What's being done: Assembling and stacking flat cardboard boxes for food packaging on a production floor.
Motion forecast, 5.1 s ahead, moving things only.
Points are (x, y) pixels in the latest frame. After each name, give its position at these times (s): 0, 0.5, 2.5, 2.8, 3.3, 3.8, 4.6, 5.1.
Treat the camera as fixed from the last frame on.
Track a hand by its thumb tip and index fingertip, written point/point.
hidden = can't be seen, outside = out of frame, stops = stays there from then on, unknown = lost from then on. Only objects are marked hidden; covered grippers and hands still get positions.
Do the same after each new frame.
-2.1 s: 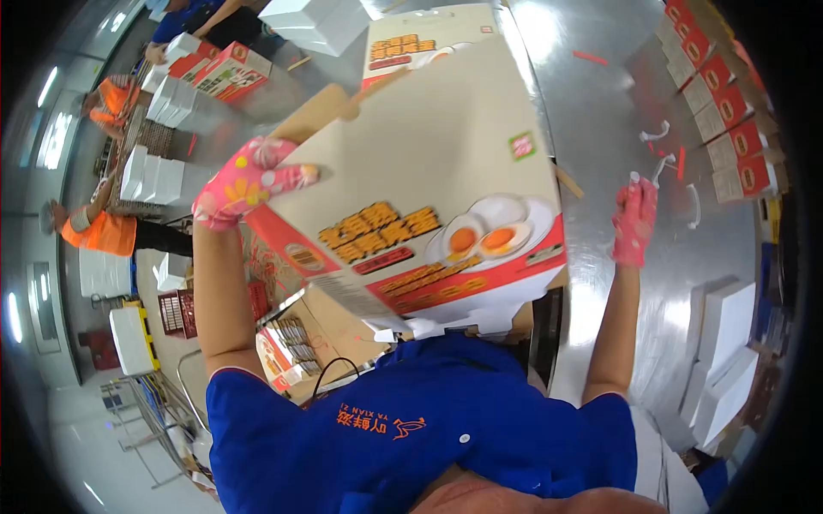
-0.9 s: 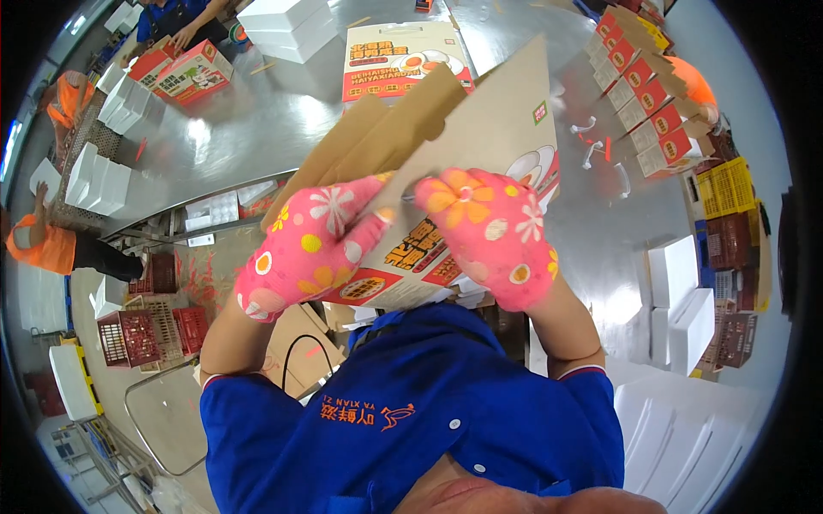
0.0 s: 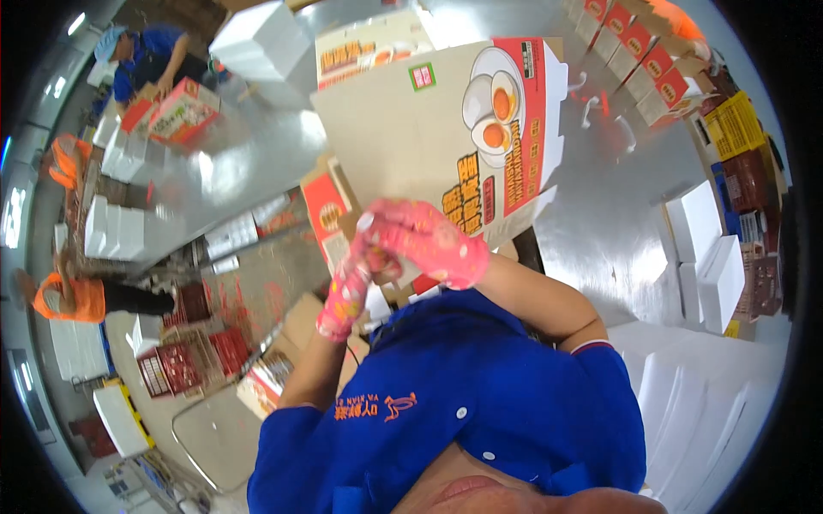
printed egg carton box: (444, 148) (461, 171) (409, 203) (381, 235) (328, 208) (389, 242) (432, 260) (433, 277)
white plastic handle: (366, 224) (412, 220) hidden hidden hidden hidden hidden hidden
left hand: (366, 262)/(383, 238) (385, 225)/(384, 202) (191, 269)/(268, 194) (247, 335)/(253, 208) (261, 297)/(188, 212) (203, 322)/(197, 240) (331, 286)/(297, 192) (283, 287)/(303, 239)
right hand: (371, 233)/(364, 238) (418, 229)/(408, 241) (528, 116)/(563, 76) (564, 116)/(573, 82) (405, 290)/(431, 174) (420, 258)/(460, 251) (537, 236)/(525, 164) (546, 257)/(511, 203)

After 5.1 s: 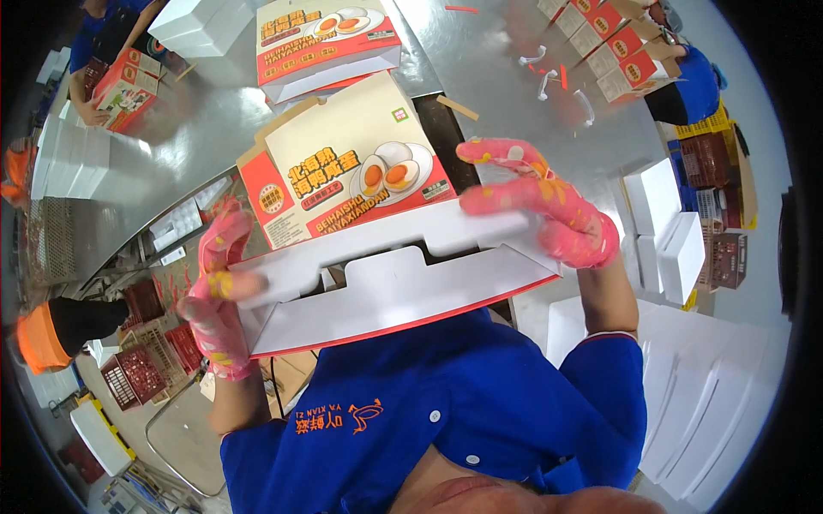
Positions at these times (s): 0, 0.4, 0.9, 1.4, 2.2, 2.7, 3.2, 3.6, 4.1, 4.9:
printed egg carton box: (392, 276) (396, 264) (338, 164) (309, 5) stops
printed egg carton box: (350, 161) (350, 161) (350, 161) (350, 161) (350, 161) (323, 150) (108, 184) (467, 168) (515, 189) hidden
white plastic handle: (547, 84) (547, 84) (547, 84) (547, 84) (507, 116) (404, 203) (298, 120) hidden hidden (339, 224)
left hand: (222, 299)/(240, 237) (312, 290)/(307, 221) (192, 234)/(179, 187) (271, 101)/(238, 102) (316, 148)/(298, 130) (287, 124)/(286, 121) (286, 146)/(288, 131) (286, 182)/(293, 157) (264, 202)/(275, 183) (307, 162)/(301, 146)
right hand: (516, 243)/(479, 184) (482, 241)/(459, 176) (531, 163)/(516, 66) (410, 41)/(415, 22) (512, 132)/(509, 121) (408, 215)/(410, 210) (343, 138)/(345, 123) (337, 168)/(336, 151) (316, 204)/(310, 190) (365, 215)/(364, 199)

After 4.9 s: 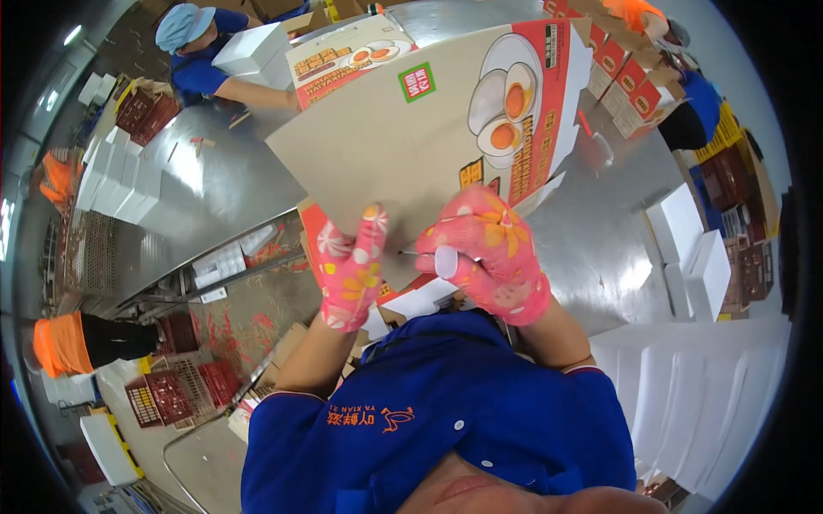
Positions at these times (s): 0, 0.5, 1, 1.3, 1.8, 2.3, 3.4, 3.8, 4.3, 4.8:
printed egg carton box: (431, 148) (464, 163) (437, 162) (418, 149) (402, 169) (421, 204) (420, 227) (411, 240) (431, 284) (436, 275)
white plastic handle: (435, 258) (427, 242) (422, 231) (401, 217) (308, 199) hidden hidden hidden hidden hidden
left hand: (376, 215)/(369, 201) (404, 249)/(409, 231) (385, 256)/(374, 239) (355, 233)/(339, 206) (274, 188)/(291, 172) (393, 198)/(424, 197) (206, 164)/(228, 150) (237, 290)/(220, 215) (295, 248)/(299, 223) (332, 304)/(307, 251)
right hand: (437, 259)/(436, 245) (421, 233)/(419, 260) (409, 233)/(404, 234) (378, 226)/(390, 209) (601, 207)/(603, 199) (520, 105)/(535, 85) (577, 272)/(528, 182) (443, 322)/(465, 249) (440, 285)/(461, 267) (419, 284)/(446, 271)

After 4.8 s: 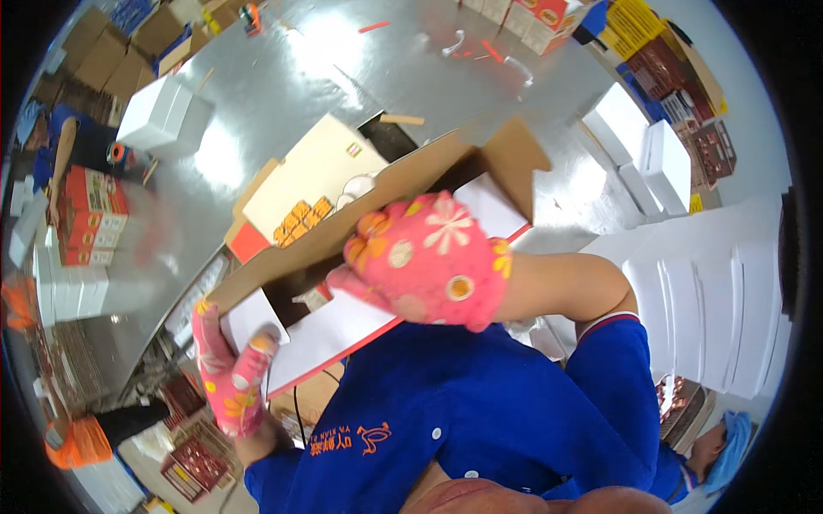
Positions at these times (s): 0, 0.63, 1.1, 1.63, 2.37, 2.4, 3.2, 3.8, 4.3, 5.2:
printed egg carton box: (373, 257) (341, 241) (329, 233) (343, 239) (292, 171) (281, 157) (252, 119) stops
white plastic handle: (519, 69) (519, 69) (519, 69) (519, 69) (519, 69) (519, 69) (515, 63) (512, 58) (446, 36) (482, 241)
white plastic handle: (455, 44) (455, 44) (455, 44) (455, 44) (455, 44) (455, 44) (455, 44) (455, 44) (455, 44) (499, 85)
left hand: (267, 337)/(227, 290) (255, 316)/(210, 255) (225, 294)/(211, 256) (283, 283)/(250, 241) (158, 261)/(155, 232) (153, 244)/(139, 216) (282, 232)/(264, 215) (311, 265)/(282, 251) (307, 264)/(280, 251) (310, 240)/(289, 219)
right hand: (347, 283)/(372, 257) (429, 171)/(402, 121) (392, 167)/(362, 121) (385, 192)/(362, 149) (416, 92)/(399, 64) (393, 88)/(386, 49) (374, 201)/(365, 171) (505, 79)/(511, 65) (460, 48)/(458, 42) (499, 261)/(495, 253)

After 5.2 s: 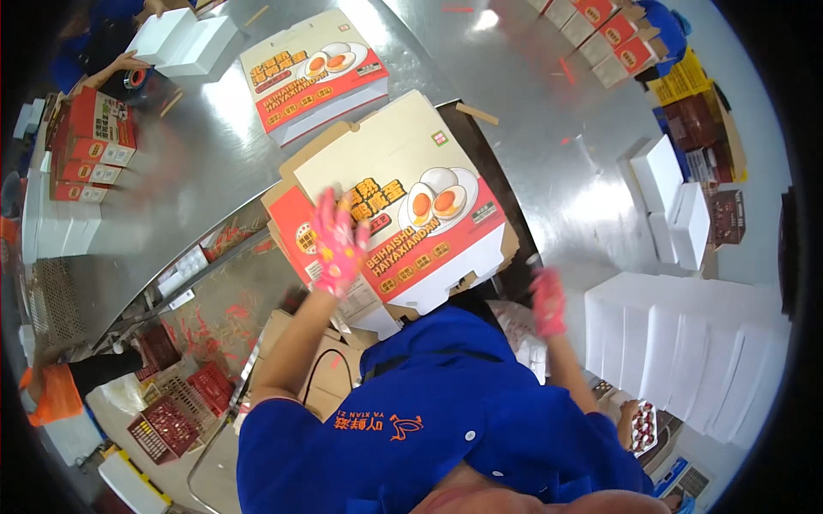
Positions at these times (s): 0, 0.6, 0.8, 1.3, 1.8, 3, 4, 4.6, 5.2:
printed egg carton box: (392, 212) (391, 206) (410, 197) (496, 120) (488, 160) (488, 194) (512, 185) (510, 182) (566, 197)
white plastic handle: (534, 262) hidden hidden hidden (434, 223) (389, 290) hidden (491, 274) (473, 245)
white plastic handle: (576, 114) (598, 163) stops
left hand: (364, 220)/(348, 192) (309, 145)/(305, 134) (321, 141)/(320, 126) (376, 195)/(359, 181) (473, 280)/(470, 239) (392, 226)/(391, 208) (481, 281)/(468, 259) (489, 275)/(486, 278) (504, 298)/(507, 266)
right hand: (540, 284)/(538, 276) (468, 304)/(461, 286) (459, 300)/(458, 293) (546, 244)/(545, 231) (500, 281)/(484, 246) (455, 399)/(406, 384) (506, 329)/(490, 315) (537, 324)/(520, 325) (548, 295)/(543, 324)

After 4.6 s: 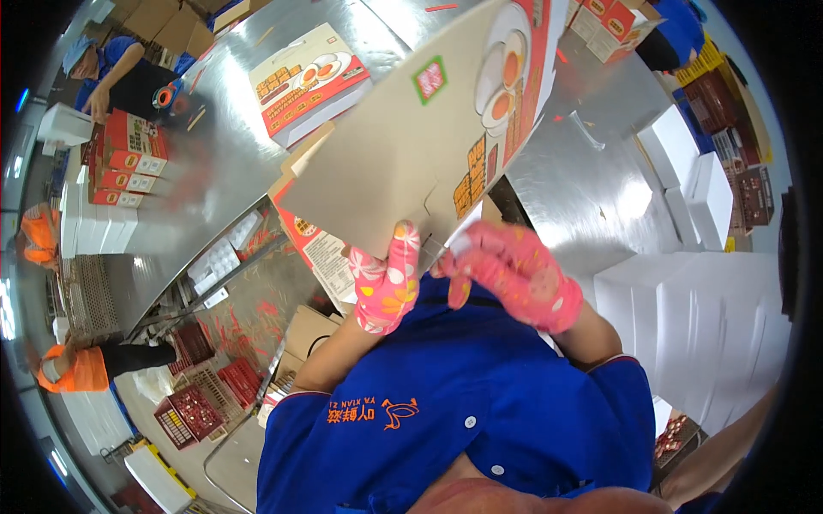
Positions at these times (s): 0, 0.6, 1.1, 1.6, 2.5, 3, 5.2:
printed egg carton box: (424, 141) (490, 146) (437, 123) (427, 127) (340, 192) (366, 206) (375, 191)
white plastic handle: (457, 242) (434, 212) (413, 185) (398, 189) hidden hidden hidden
left hand: (404, 221)/(405, 225) (436, 248)/(434, 217) (405, 218)/(390, 180) (381, 213)/(370, 190) (236, 245)/(256, 246) (223, 286)/(239, 193) (277, 221)/(231, 177)
right hand: (458, 266)/(447, 271) (451, 230)/(461, 264) (439, 205)/(431, 221) (422, 201)/(420, 174) (473, 30)/outside (497, 76)/(541, 32) (396, 212)/(421, 208)

